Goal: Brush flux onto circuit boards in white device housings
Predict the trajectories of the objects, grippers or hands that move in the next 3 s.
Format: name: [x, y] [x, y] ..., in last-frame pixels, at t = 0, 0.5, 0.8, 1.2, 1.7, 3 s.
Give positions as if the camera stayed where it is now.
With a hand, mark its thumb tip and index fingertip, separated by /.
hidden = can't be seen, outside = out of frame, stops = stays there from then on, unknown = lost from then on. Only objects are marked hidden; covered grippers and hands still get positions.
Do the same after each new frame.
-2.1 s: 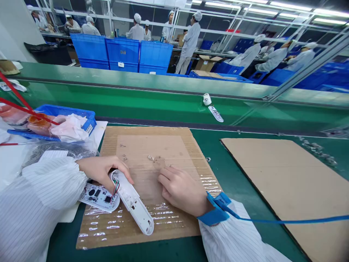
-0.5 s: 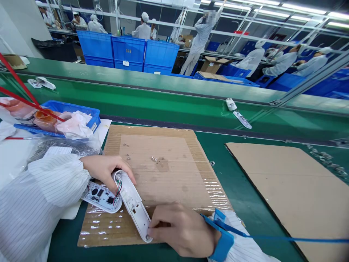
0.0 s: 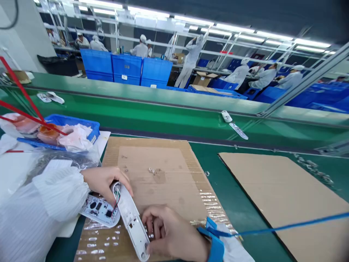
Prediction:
white device housing with wired circuit board: [131, 221] [132, 203] [132, 199] [131, 165] [159, 117] [179, 118]
left hand: [116, 211]/[134, 199] [119, 205]/[131, 185] [117, 196]/[127, 177] [104, 155]/[112, 146] [111, 150]/[112, 154] [128, 165]/[126, 173]

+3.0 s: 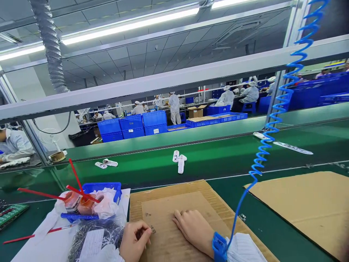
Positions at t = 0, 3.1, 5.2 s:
white device housing with wired circuit board: [110, 163] [110, 163] [160, 162]
left hand: [150, 227]/[150, 239] [168, 206]/[165, 214] [169, 163]/[164, 164]
right hand: [174, 216]/[179, 220] [178, 218]/[178, 217] [169, 208]/[169, 208]

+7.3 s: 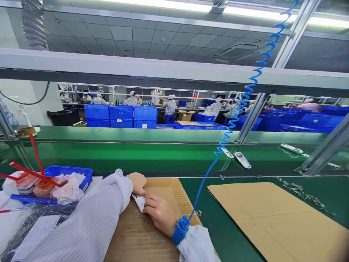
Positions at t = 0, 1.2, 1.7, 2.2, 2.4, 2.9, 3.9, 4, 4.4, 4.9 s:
right hand: [147, 208]/[143, 215] [147, 208]/[146, 214] [148, 203]/[145, 210] [150, 208]/[144, 213] [150, 207]/[144, 212] [147, 204]/[144, 204] [147, 209]/[144, 203] [147, 209]/[144, 204] [146, 207]/[147, 208] [153, 199]/[153, 203]

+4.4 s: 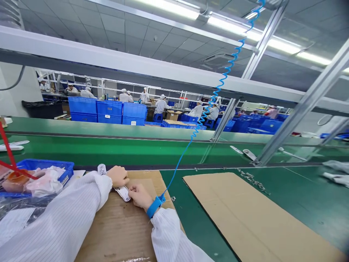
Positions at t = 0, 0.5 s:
left hand: [128, 180]/[125, 177] [119, 189]/[125, 181]
right hand: [129, 194]/[129, 195] [135, 186]/[135, 189]

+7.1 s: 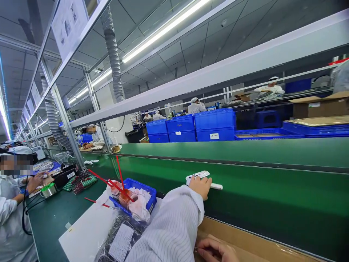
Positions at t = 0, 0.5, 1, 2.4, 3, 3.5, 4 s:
white device housing with wired circuit board: [210, 184] [210, 215] [200, 245] [197, 244] [199, 252] stops
left hand: [211, 193]/[212, 184] [203, 214]/[211, 211] [191, 242]/[201, 238] [176, 252]/[204, 243] [172, 252]/[205, 246] [179, 248]/[194, 244] [181, 240]/[200, 246]

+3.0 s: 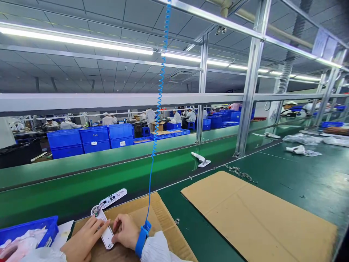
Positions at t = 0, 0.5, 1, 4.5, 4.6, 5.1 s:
white device housing with wired circuit board: [104, 228] [102, 228] [104, 229] [107, 187] stops
left hand: [80, 255]/[109, 221] [87, 242]/[101, 227] [90, 234]/[106, 226] outside outside outside
right hand: [111, 244]/[113, 228] [111, 243]/[111, 236] [109, 236]/[109, 232] outside outside outside

